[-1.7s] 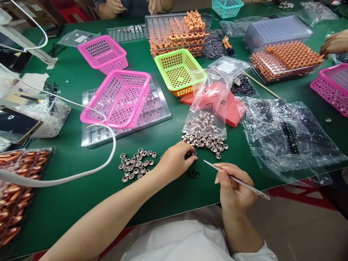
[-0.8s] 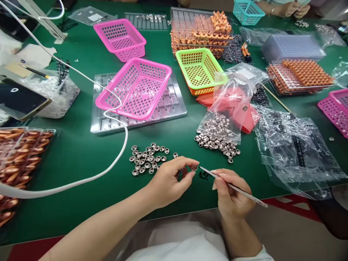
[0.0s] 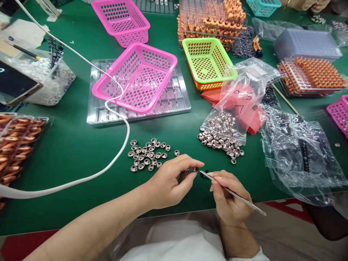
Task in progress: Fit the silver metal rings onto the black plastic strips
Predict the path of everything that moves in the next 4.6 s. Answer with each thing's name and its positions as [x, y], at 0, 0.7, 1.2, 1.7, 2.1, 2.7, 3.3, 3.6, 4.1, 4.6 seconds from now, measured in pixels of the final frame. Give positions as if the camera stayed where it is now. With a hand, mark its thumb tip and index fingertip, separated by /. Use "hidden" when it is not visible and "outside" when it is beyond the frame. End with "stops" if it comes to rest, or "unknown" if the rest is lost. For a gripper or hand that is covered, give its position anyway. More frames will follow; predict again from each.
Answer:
metal tweezers: [232, 192] [231, 192] [230, 193] [227, 195] [227, 196] [225, 199] stops
black plastic strip: [184, 173] [184, 171] [185, 171] [185, 171] [182, 170] [178, 168] stops
left hand: [193, 172]/[205, 167] [194, 170]/[200, 165] [194, 169]/[204, 163] [193, 170]/[200, 164] [194, 169]/[200, 164] stops
right hand: [213, 183]/[216, 182] [213, 182]/[215, 180] [211, 183]/[213, 180] [209, 184]/[212, 181] [209, 184]/[211, 181] [208, 186]/[209, 182] [208, 186]/[208, 183] [209, 186]/[210, 183] [209, 184]/[210, 182] [207, 183]/[209, 180]

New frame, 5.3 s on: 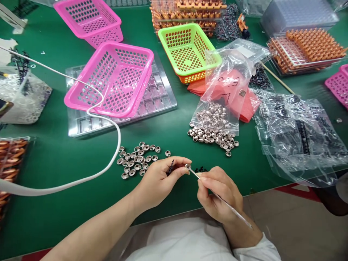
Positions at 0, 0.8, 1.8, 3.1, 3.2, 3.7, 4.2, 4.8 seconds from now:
metal tweezers: [220, 198] [224, 192] [222, 193] [237, 186] [237, 187] [239, 191] [251, 189] [248, 187]
black plastic strip: [171, 168] [171, 168] [172, 169] [169, 170] [162, 165] [138, 149] [157, 156] [179, 165]
silver metal ring: [188, 166] [189, 168] [188, 167] [185, 163] [174, 157] [146, 139] stops
silver metal ring: hidden hidden hidden hidden hidden hidden [199, 140] [194, 166]
left hand: [188, 167]/[191, 166] [188, 168]/[193, 165] [186, 169]/[191, 167] [183, 166]/[188, 160] [173, 161]/[178, 155] [150, 148]/[146, 153] [195, 143]/[199, 142] [194, 165]/[194, 163]
right hand: [203, 183]/[201, 183] [203, 181]/[203, 180] [203, 182]/[202, 181] [218, 177]/[222, 179] [217, 177]/[222, 179] [219, 183]/[225, 186] [229, 177]/[235, 180] [226, 176]/[232, 178]

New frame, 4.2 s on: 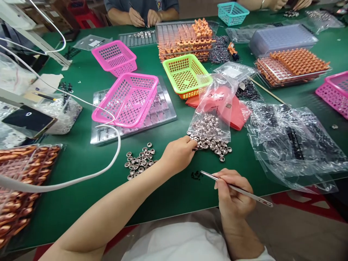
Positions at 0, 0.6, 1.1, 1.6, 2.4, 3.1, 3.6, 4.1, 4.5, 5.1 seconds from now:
metal tweezers: [237, 188] [234, 187] [219, 190] [221, 190] [203, 177] [209, 171] [198, 175] [231, 174] [214, 174] [217, 171]
black plastic strip: [157, 160] [176, 168] [174, 169] [170, 167] [181, 181] [185, 152] [178, 158] [179, 159] [181, 157] [182, 156]
silver metal ring: [195, 147] [189, 169] [186, 176] [181, 177] [186, 188] [176, 169] [174, 166] [177, 165] [180, 164] [181, 164]
left hand: [192, 149]/[195, 149] [188, 168]/[189, 166] [187, 177]/[189, 177] [186, 180]/[189, 178] [185, 191]/[192, 192] [178, 169]/[184, 166] [175, 166]/[183, 163] [180, 164]/[185, 163] stops
right hand: [219, 179]/[222, 180] [216, 178]/[219, 178] [202, 183]/[203, 182] [213, 182]/[203, 180] [196, 179]/[193, 179] [193, 170]/[196, 173] [186, 174]/[187, 179] [242, 172]/[219, 167] [207, 174]/[204, 169] [205, 170]/[205, 166]

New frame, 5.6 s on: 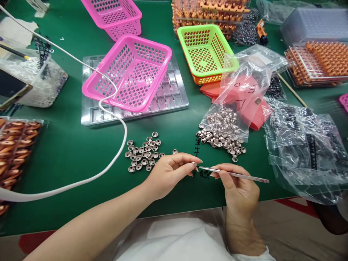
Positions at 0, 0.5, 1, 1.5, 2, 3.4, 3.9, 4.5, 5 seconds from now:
metal tweezers: [234, 175] [234, 175] [233, 186] [241, 176] [235, 169] [236, 168] [241, 178] [244, 190] [237, 185]
black plastic strip: [196, 153] [197, 153] [194, 154] [196, 150] [206, 197] [201, 190] [197, 175] [196, 157] [196, 162]
left hand: [196, 165]/[202, 163] [197, 166]/[202, 163] [196, 163]/[198, 161] [192, 167]/[202, 165] [194, 188]/[210, 188] [193, 180]/[205, 182] [194, 177]/[211, 177] [198, 165]/[201, 163] [201, 170]/[201, 167]
right hand: [219, 171]/[220, 168] [219, 172]/[220, 170] [216, 181]/[217, 177] [229, 172]/[229, 169] [234, 165]/[226, 166] [230, 166]/[225, 165] [228, 174]/[228, 171] [225, 182]/[231, 179] [224, 180]/[225, 178]

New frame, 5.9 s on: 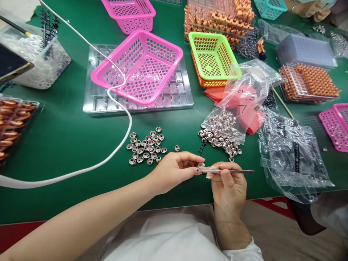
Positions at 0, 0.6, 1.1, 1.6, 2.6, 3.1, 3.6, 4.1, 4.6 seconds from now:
metal tweezers: [226, 171] [225, 170] [224, 169] [230, 172] [208, 195] [240, 190] [230, 189] stops
black plastic strip: [201, 151] [202, 152] [202, 154] [198, 150] [186, 134] [192, 144] [194, 147] stops
silver metal ring: [200, 167] [201, 167] [199, 168] [198, 161] [186, 144] [194, 156] [197, 162] stops
left hand: [203, 172]/[205, 164] [200, 172]/[203, 167] [202, 172]/[205, 167] [202, 165]/[202, 158] [195, 149]/[191, 142] [200, 162]/[196, 155] [200, 166]/[198, 163] stops
right hand: [225, 170]/[222, 168] [224, 169]/[221, 168] [222, 168]/[220, 167] [225, 170]/[224, 168] [195, 192]/[193, 187] [221, 182]/[225, 179] [211, 180]/[217, 176] [209, 182]/[213, 178] [209, 180]/[215, 175]

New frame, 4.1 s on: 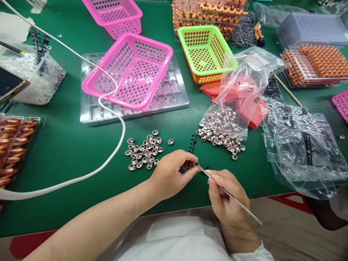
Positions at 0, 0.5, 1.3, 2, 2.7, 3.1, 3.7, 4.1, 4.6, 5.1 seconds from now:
metal tweezers: [229, 194] [230, 192] [229, 195] [230, 194] [229, 196] [231, 195] [234, 196] [234, 195] [240, 195] [245, 193]
left hand: [199, 166]/[197, 163] [198, 165]/[199, 162] [198, 164]/[198, 161] [199, 165]/[198, 162] [199, 164]/[199, 164] [200, 166]/[199, 163] [200, 167]/[200, 163] [201, 167]/[200, 164] [201, 170]/[201, 164] [203, 174]/[202, 165]
right hand: [211, 183]/[213, 180] [210, 181]/[214, 177] [210, 183]/[214, 179] [211, 182]/[215, 178] [212, 181]/[213, 179] [212, 181]/[214, 179] [214, 182]/[217, 180] [215, 183]/[219, 180] [218, 184]/[225, 182] [225, 185]/[233, 182]

